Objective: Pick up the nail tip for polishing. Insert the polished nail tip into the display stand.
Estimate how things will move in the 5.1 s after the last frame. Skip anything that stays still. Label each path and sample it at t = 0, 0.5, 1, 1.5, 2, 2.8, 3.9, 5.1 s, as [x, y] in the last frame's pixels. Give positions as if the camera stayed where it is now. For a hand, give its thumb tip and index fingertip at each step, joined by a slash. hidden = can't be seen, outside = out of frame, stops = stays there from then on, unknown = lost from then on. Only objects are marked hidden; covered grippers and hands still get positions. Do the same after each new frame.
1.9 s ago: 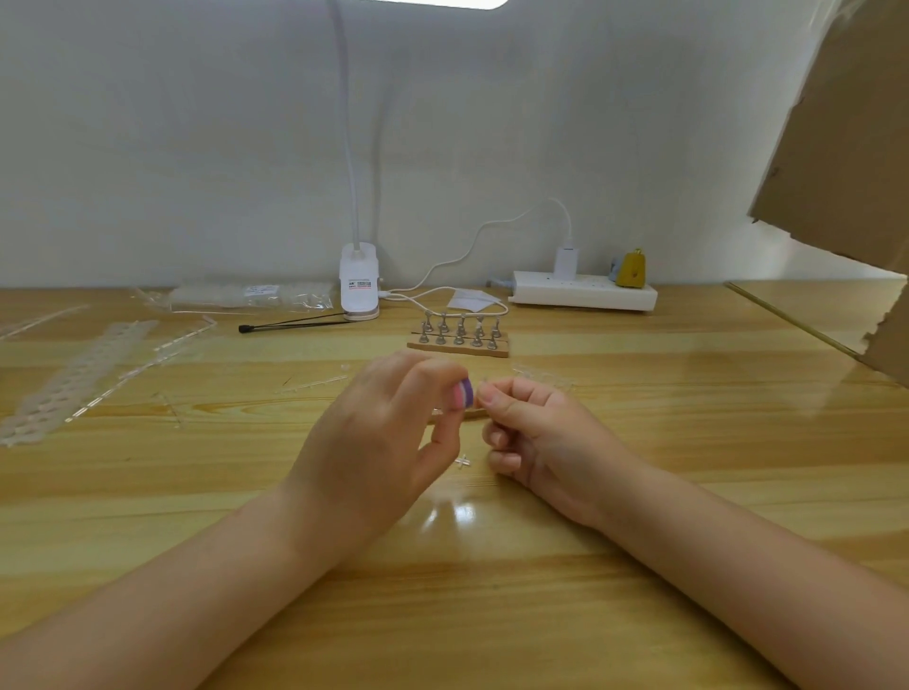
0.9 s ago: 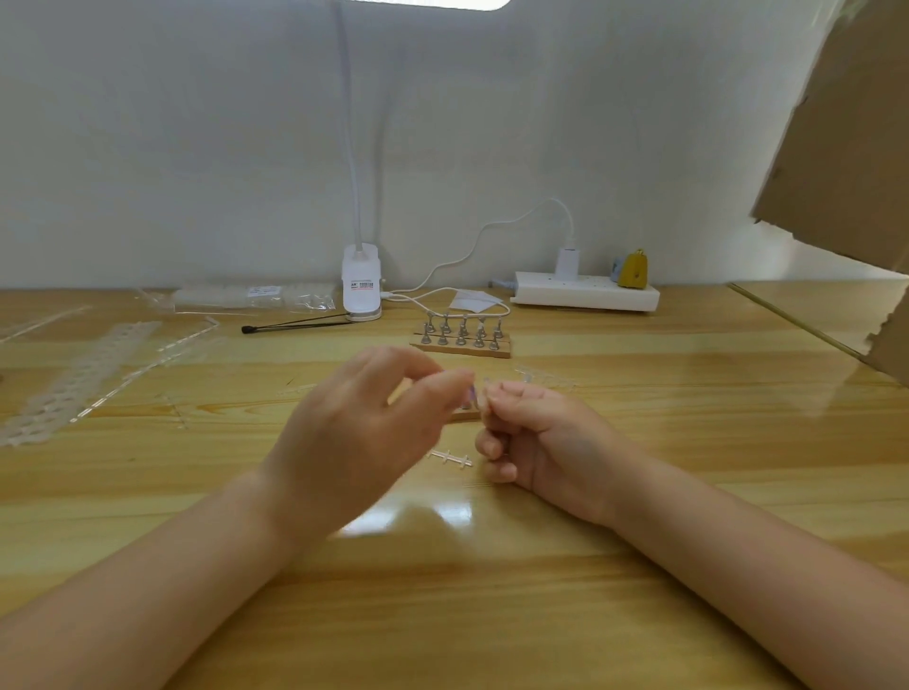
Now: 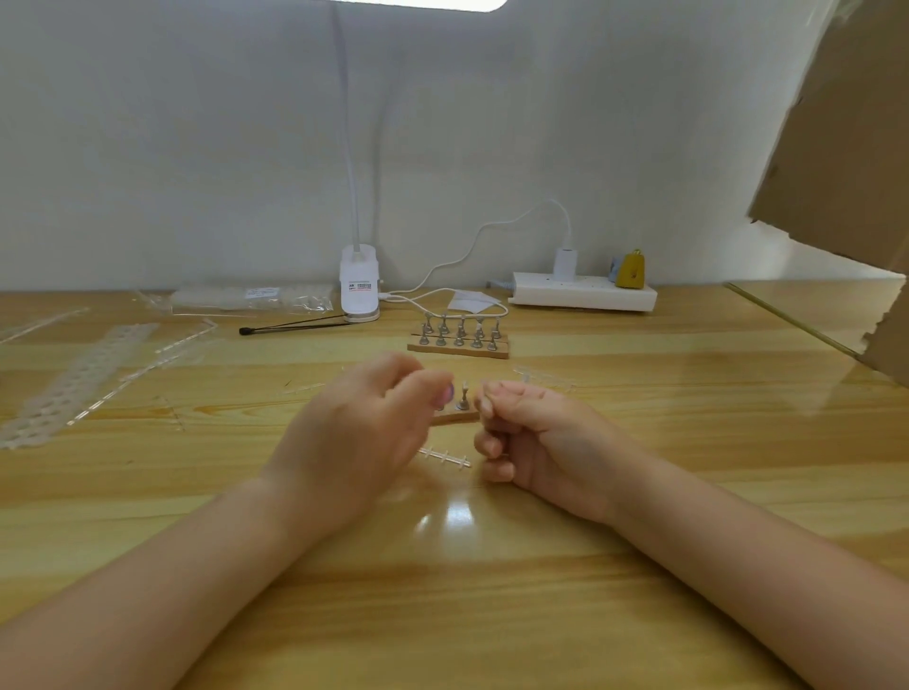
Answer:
clear nail tip: [479, 403] [478, 403] hidden hidden hidden hidden [460, 405] hidden
metal nail holder peg: hidden hidden hidden [483, 393] [497, 388] [506, 390] [456, 403] hidden
left hand: [436, 397]/[452, 380] [457, 401]/[459, 365] [486, 427]/[482, 406] [434, 394]/[429, 385] [448, 408]/[439, 397] [464, 415]/[446, 406] [468, 406]/[469, 386] [461, 427]/[462, 442]
right hand: [478, 400]/[484, 415] [478, 382]/[473, 414] [464, 389]/[449, 420] [483, 396]/[491, 416] [486, 385]/[490, 404] [497, 393]/[501, 400] [465, 417]/[458, 414] [472, 429]/[471, 425]

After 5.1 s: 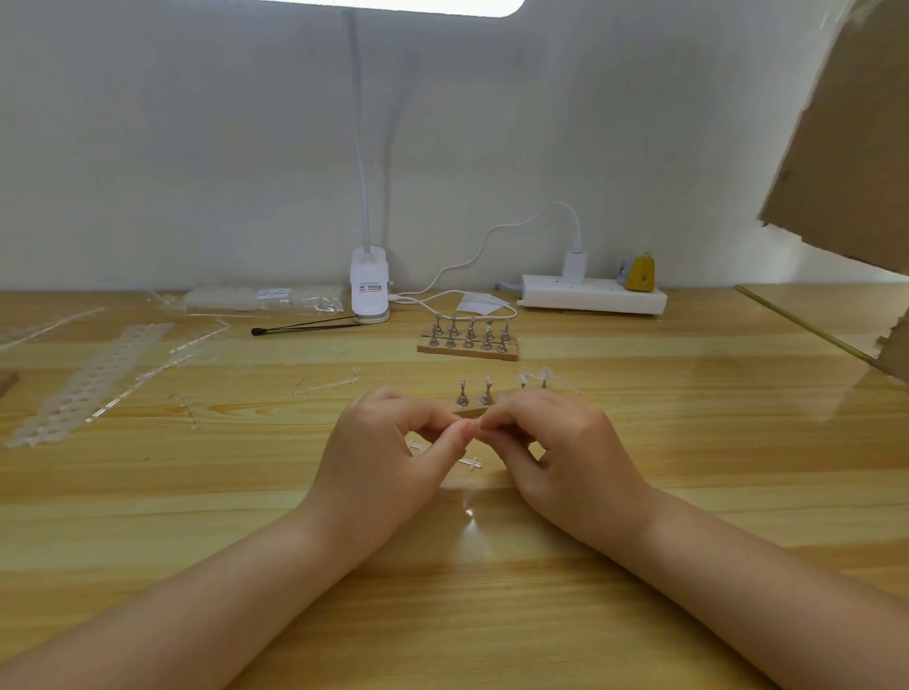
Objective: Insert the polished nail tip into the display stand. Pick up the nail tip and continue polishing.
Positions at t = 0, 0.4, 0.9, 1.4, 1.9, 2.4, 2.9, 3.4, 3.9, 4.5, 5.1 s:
clear nail tip: hidden [477, 404] [471, 408] [505, 378] stops
clear plastic nail tip sprue: [460, 460] [460, 460] [460, 460] [460, 460] [460, 460] [445, 446] [466, 409] [471, 414] [453, 437] [467, 458] [467, 458]
left hand: [472, 427]/[473, 443] [487, 409]/[480, 421] [474, 413]/[476, 410] [457, 408]/[451, 361] [437, 405]/[447, 378] [448, 389]/[410, 412] [472, 426]/[458, 379] [463, 404]/[441, 412] [430, 379]/[421, 385] [482, 425]/[460, 370] [474, 421]/[472, 384]
right hand: [483, 430]/[481, 426] [479, 418]/[482, 416] [477, 422]/[477, 420] [501, 387]/[502, 393] [496, 399]/[508, 421] [461, 450]/[466, 447] [492, 403]/[489, 409] [483, 415]/[485, 404] [475, 425]/[471, 428] [477, 424]/[441, 428] [466, 406]/[461, 426]

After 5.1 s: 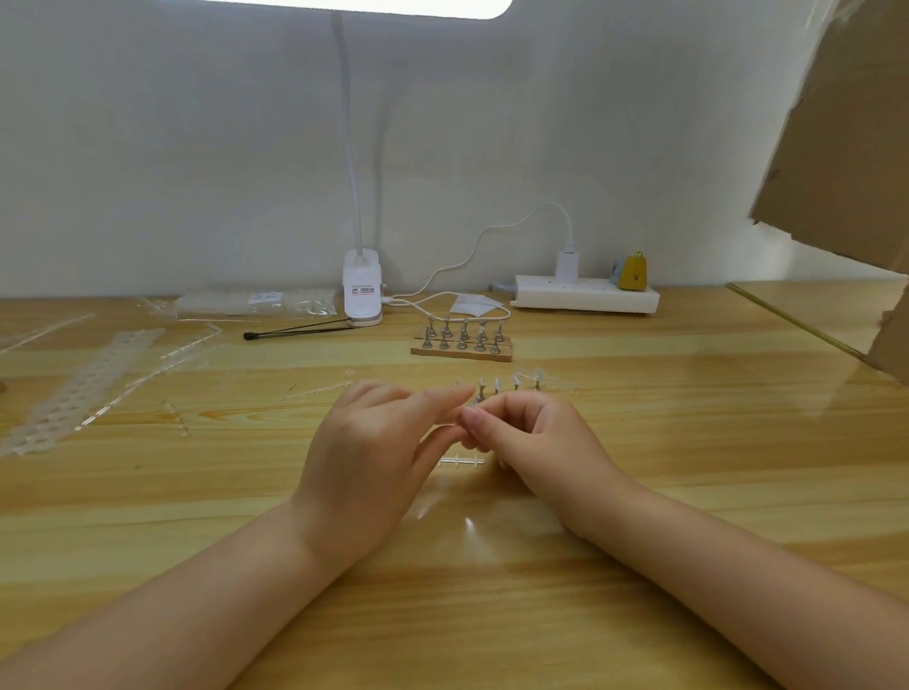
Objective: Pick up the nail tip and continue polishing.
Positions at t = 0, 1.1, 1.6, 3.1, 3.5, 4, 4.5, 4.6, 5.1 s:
pink and purple nail buffer: hidden [450, 391] [474, 406] [492, 412] [484, 408] [473, 403] [464, 398] [454, 390] [469, 402]
clear nail tip: [460, 415] [477, 397] hidden hidden hidden hidden [479, 400] stops
left hand: [467, 423]/[464, 386] [460, 390]/[454, 376] [477, 407]/[481, 356] [478, 404]/[490, 376] [464, 409]/[491, 387] [462, 398]/[498, 371] [452, 395]/[480, 361] [448, 388]/[463, 346] [478, 409]/[477, 357]
right hand: [459, 408]/[454, 429] [477, 398]/[471, 408] [481, 403]/[480, 410] [478, 410]/[467, 414] [482, 411]/[481, 416] [486, 404]/[479, 413] [476, 415]/[478, 420] [475, 410]/[480, 419] [486, 400]/[480, 402]

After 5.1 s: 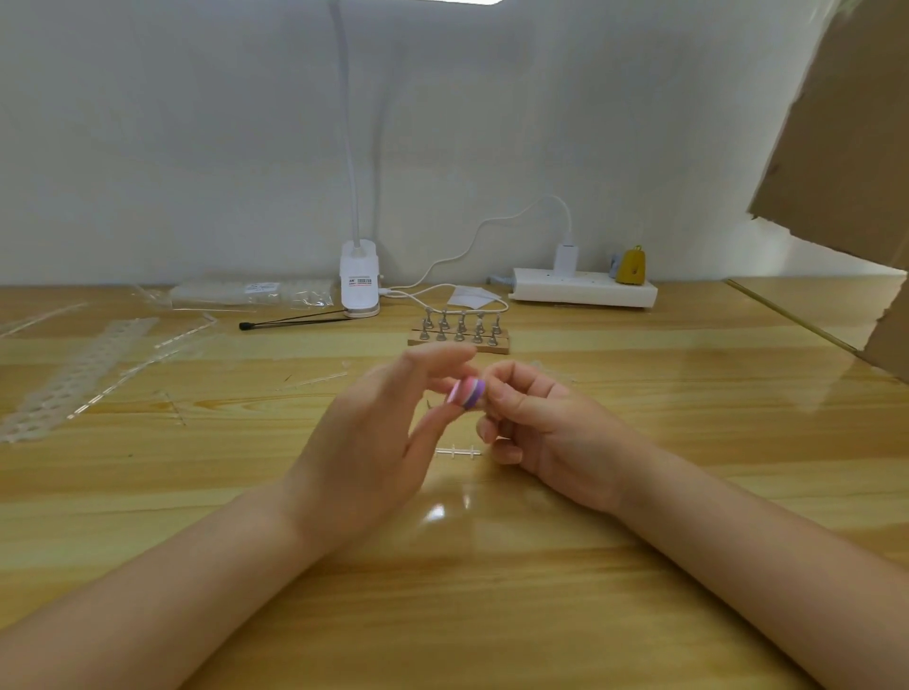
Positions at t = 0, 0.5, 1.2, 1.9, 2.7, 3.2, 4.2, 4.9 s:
pink and purple nail buffer: [466, 393] [467, 375] [455, 409] [457, 384] [485, 406] [487, 406] [492, 407] [464, 404]
left hand: [474, 400]/[474, 348] [473, 387]/[457, 331] [468, 404]/[463, 359] [454, 385]/[459, 342] [469, 392]/[488, 378] [477, 401]/[502, 385] [484, 400]/[485, 377] [478, 403]/[459, 378]
right hand: [483, 391]/[476, 394] [482, 390]/[481, 392] [483, 388]/[479, 391] [479, 394]/[477, 401] [468, 415]/[477, 418] [468, 409]/[471, 418] [468, 407]/[467, 408] [484, 390]/[483, 392]

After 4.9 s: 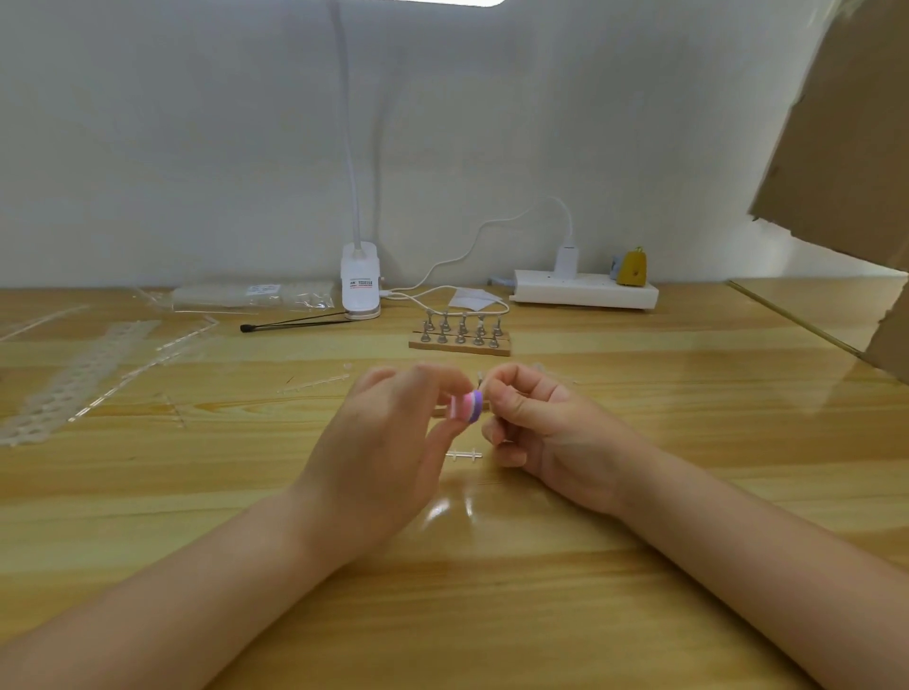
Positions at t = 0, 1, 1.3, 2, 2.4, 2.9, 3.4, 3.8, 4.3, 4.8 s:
pink and purple nail buffer: [466, 407] [453, 394] [456, 395] [463, 407] [454, 384] [462, 418] [475, 385] [448, 408] [411, 408] [411, 408]
left hand: [480, 406]/[461, 381] [464, 402]/[445, 343] [458, 404]/[463, 371] [472, 406]/[454, 354] [467, 391]/[433, 338] [477, 410]/[454, 357] [484, 397]/[451, 341] [461, 407]/[444, 349] [474, 407]/[461, 326] [450, 397]/[443, 335]
right hand: [485, 393]/[484, 395] [476, 394]/[465, 399] [475, 396]/[461, 405] [482, 393]/[480, 391] [482, 392]/[478, 391] [485, 388]/[478, 385] [483, 390]/[477, 388] [483, 391]/[474, 394] [479, 385]/[470, 406] [483, 362]/[474, 399]

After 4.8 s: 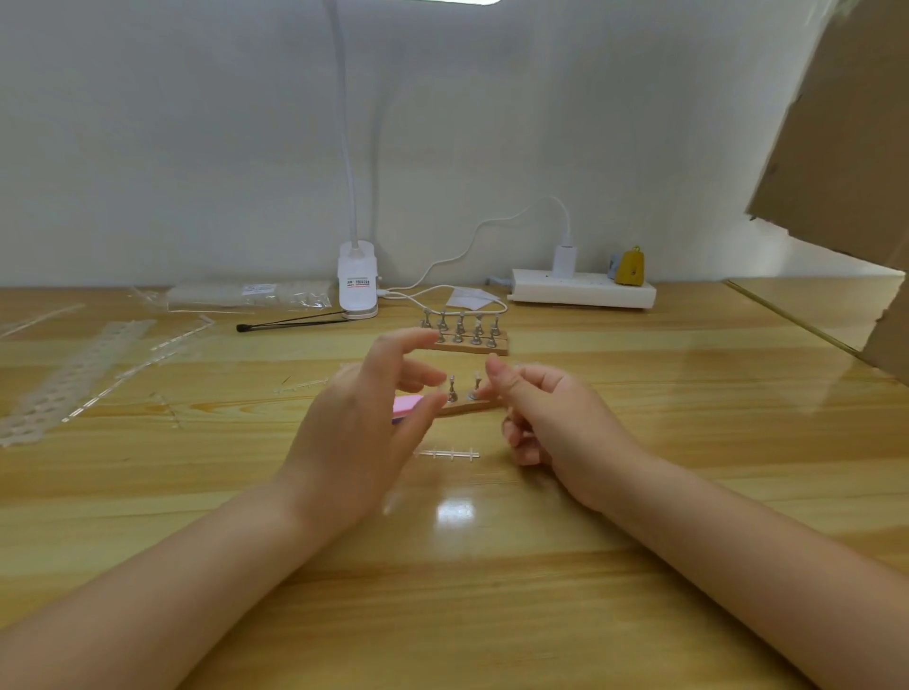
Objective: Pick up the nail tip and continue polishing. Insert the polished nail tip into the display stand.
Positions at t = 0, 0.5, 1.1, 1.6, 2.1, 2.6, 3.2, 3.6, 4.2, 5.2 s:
clear nail tip: hidden hidden hidden hidden [466, 393] [462, 395] [462, 395] [463, 397] [491, 371] [490, 386]
wooden display stand with one row of pegs: [481, 404] [481, 404] [490, 410] [471, 424] stops
metal nail holder peg: [476, 390] [476, 390] [492, 390] [497, 386] [471, 394] [469, 399] [469, 399] [467, 401] [491, 381] [490, 396]
clear plastic nail tip sprue: [452, 454] [452, 454] [452, 454] [452, 454] [452, 454] [452, 454] [452, 454] [452, 454] [452, 454] [430, 457]
left hand: [448, 397]/[441, 334] [430, 394]/[427, 336] [454, 410]/[454, 347] [453, 404]/[455, 341] [464, 405]/[445, 347] [463, 404]/[447, 351] [470, 403]/[444, 353] [464, 403]/[444, 353] [455, 384]/[443, 343] [407, 379]/[411, 348]
right hand: [481, 362]/[472, 398] [492, 397]/[480, 396] [489, 389]/[487, 397] [487, 388]/[488, 393] [472, 407]/[470, 406] [466, 406]/[464, 405] [470, 409]/[466, 405] [465, 413]/[463, 412] [482, 388]/[483, 391] [443, 452]/[444, 443]

